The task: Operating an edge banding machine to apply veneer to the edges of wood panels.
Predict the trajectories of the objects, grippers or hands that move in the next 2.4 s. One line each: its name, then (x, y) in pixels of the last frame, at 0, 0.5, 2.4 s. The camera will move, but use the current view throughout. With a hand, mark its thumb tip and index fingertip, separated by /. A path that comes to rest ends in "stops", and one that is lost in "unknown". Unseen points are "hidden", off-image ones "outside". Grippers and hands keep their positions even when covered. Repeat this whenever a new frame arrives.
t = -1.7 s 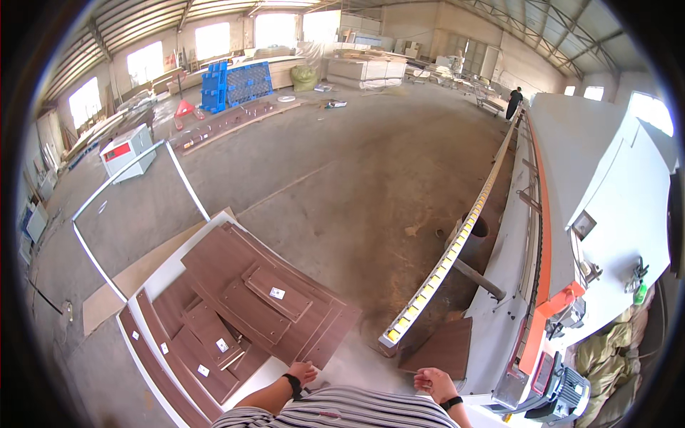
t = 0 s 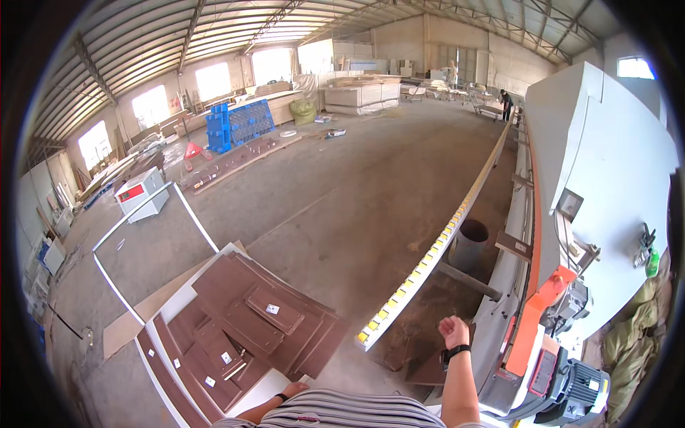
small brown wood panel with white label: (221, 349) (221, 349) (237, 363)
narrow brown wood panel: (515, 246) (513, 259) (381, 256)
left hand: (310, 384)/(310, 384) (289, 392)/(288, 393) (244, 376)/(248, 379)
right hand: (454, 316)/(452, 317) (502, 277)/(495, 278) (239, 186)/(241, 185)

